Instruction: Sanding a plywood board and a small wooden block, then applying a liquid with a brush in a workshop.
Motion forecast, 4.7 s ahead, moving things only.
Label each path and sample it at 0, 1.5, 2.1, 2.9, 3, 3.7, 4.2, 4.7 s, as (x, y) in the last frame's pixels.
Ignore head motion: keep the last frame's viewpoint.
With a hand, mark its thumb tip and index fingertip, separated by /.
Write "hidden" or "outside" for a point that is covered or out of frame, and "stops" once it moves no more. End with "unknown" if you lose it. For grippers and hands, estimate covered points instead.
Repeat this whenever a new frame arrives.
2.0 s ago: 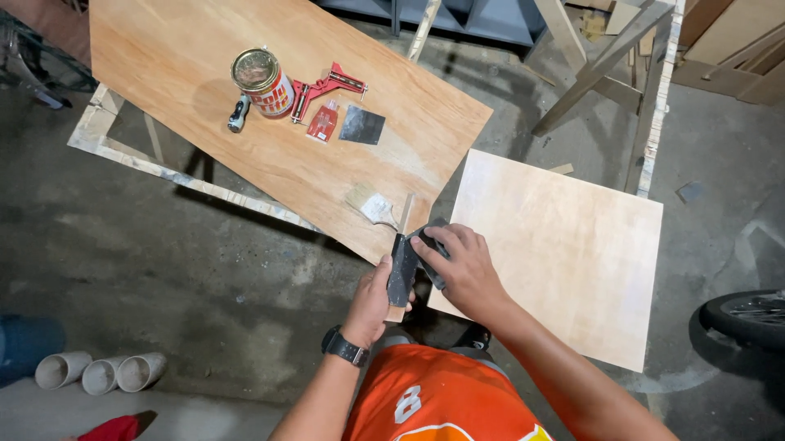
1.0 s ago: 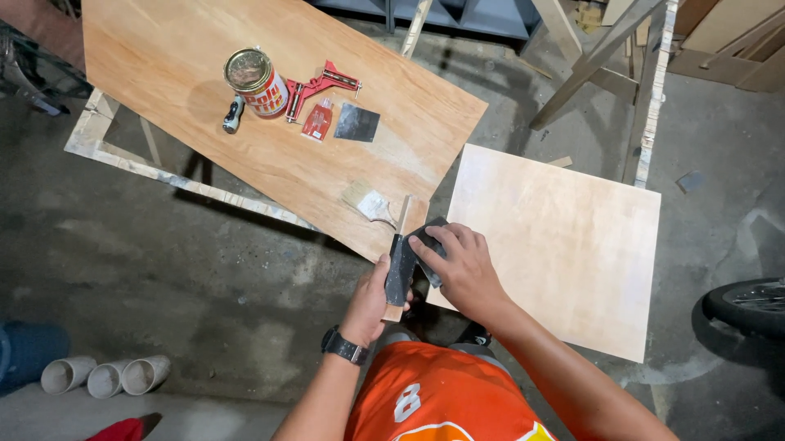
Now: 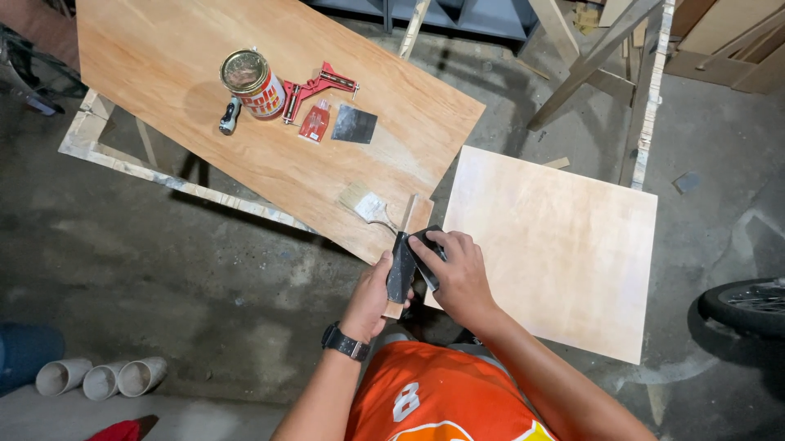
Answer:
wooden block wrapped in sandpaper: (402, 261) (404, 258) (398, 252) (404, 249) stops
dark square metal scraper: (428, 255) (429, 251) (432, 251) (427, 252) (426, 253) (430, 245) stops
right hand: (439, 262)/(412, 242) (437, 258)/(414, 241) (450, 259)/(420, 238) (441, 267)/(417, 236) (443, 273)/(417, 237) (444, 255)/(418, 228) stops

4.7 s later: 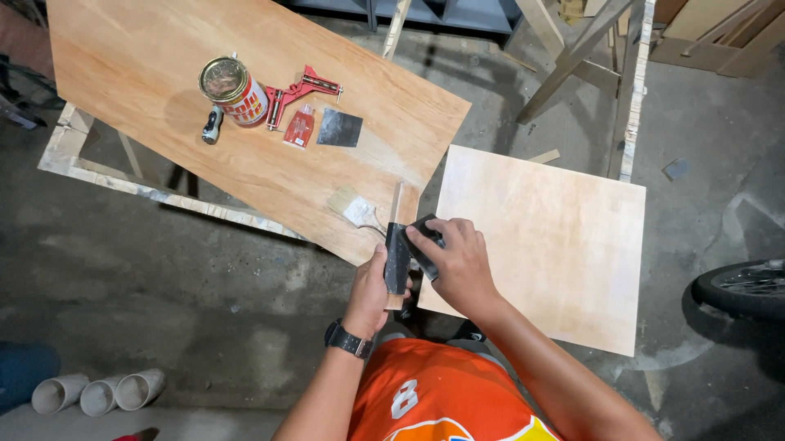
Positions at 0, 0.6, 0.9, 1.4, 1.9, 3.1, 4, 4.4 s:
wooden block wrapped in sandpaper: (399, 250) (402, 249) (404, 248) (402, 246) (399, 248) (387, 247) (334, 256) (322, 262)
dark square metal scraper: (423, 245) (426, 247) (430, 243) (428, 248) (429, 253) (439, 218) (376, 240) (402, 176)
left hand: (382, 246)/(405, 266) (384, 246)/(408, 266) (385, 242)/(409, 264) (386, 244)/(408, 264) (383, 245)/(405, 264) (368, 244)/(393, 257) (319, 264)/(340, 260) (307, 263)/(330, 265)
right hand: (438, 255)/(410, 235) (436, 254)/(412, 236) (440, 251)/(417, 233) (440, 257)/(415, 233) (445, 264)/(416, 244) (439, 231)/(441, 212) (379, 236)/(380, 228) (414, 181)/(415, 183)

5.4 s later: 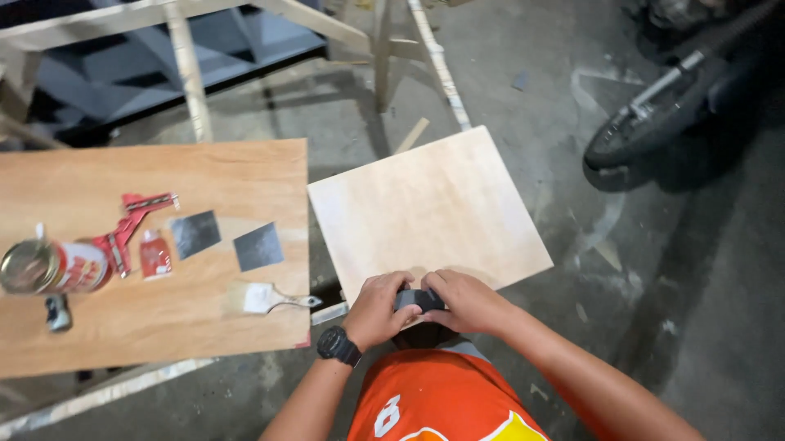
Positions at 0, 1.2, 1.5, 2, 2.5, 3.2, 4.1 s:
wooden block wrapped in sandpaper: (418, 300) (526, 245) (522, 255) (507, 212) (523, 278) (511, 292) (490, 230)
left hand: (418, 309)/(414, 281) (412, 241)/(400, 227) (424, 245)/(405, 227) (436, 247)/(412, 224) stops
right hand: (426, 321)/(428, 291) (522, 259)/(525, 245) (521, 273)/(521, 259) (504, 228)/(505, 216) (520, 297)/(522, 282) (509, 312)/(511, 297) (485, 245)/(488, 232)

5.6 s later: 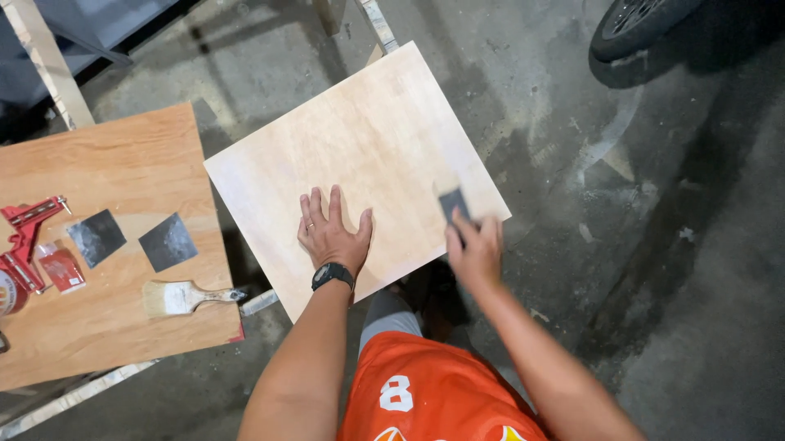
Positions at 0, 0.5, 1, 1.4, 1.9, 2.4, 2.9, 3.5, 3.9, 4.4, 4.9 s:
wooden block wrapped in sandpaper: (456, 208) (483, 162) (475, 184) (438, 255) (449, 236) (485, 202) (490, 184) (460, 197) (422, 249) (432, 267) (412, 265)
left hand: (371, 214)/(337, 189) (370, 215)/(336, 189) (367, 214)/(335, 189) (367, 214)/(335, 190) (367, 214)/(335, 189) (368, 215)/(336, 190) (369, 215)/(337, 190) (363, 225)/(337, 196) (344, 243)/(321, 215) stops
right hand: (449, 229)/(452, 214) (471, 182)/(479, 167) (465, 203)/(470, 189) (433, 276)/(435, 261) (443, 260)/(446, 243) (475, 224)/(481, 208) (477, 204)/(487, 190) (447, 214)/(455, 201) (420, 270)/(421, 256) (425, 288)/(430, 273) (407, 286)/(408, 272)

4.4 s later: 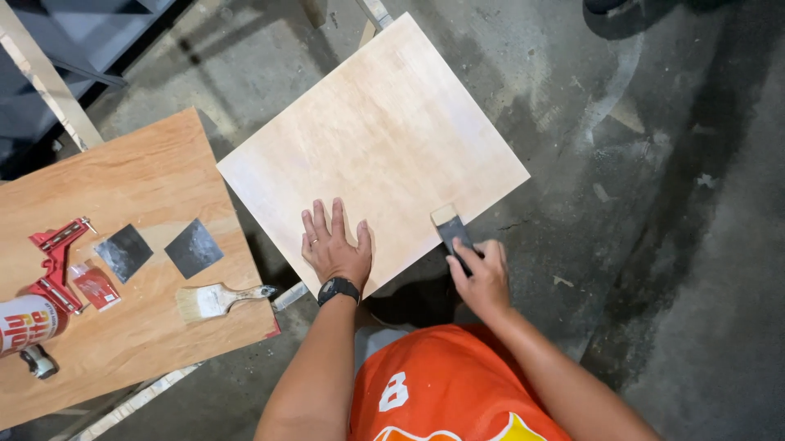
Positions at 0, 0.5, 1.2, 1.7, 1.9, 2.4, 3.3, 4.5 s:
wooden block wrapped in sandpaper: (455, 238) (435, 239) (448, 232) (458, 223) (465, 201) (456, 241) (426, 172) (417, 185)
right hand: (450, 260)/(454, 244) (433, 260)/(432, 245) (448, 253)/(448, 239) (457, 242)/(454, 223) (463, 220)/(461, 202) (455, 263)/(451, 243) (426, 193)/(423, 173) (414, 206)/(412, 187)

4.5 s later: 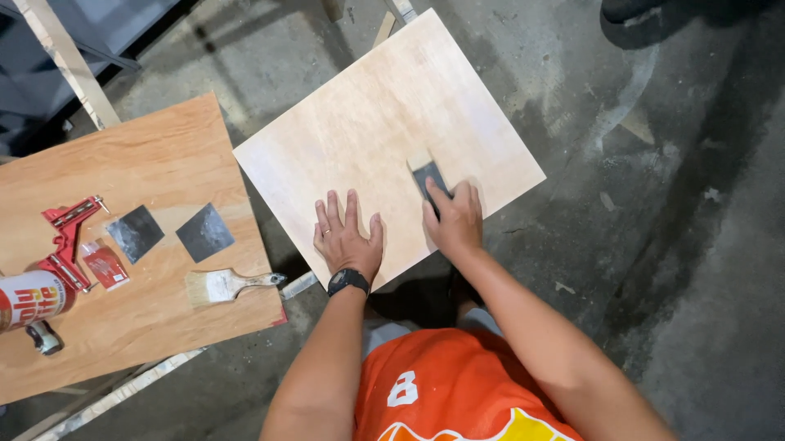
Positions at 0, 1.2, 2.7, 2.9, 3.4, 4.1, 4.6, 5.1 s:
wooden block wrapped in sandpaper: (430, 183) (444, 216) (440, 200) (443, 202) (430, 196) (450, 241) (455, 214) (468, 190)
right hand: (427, 203)/(426, 184) (439, 237)/(439, 217) (435, 221)/(434, 201) (435, 221)/(437, 200) (422, 216)/(424, 195) (446, 261)/(447, 239) (451, 233)/(452, 210) (460, 211)/(464, 187)

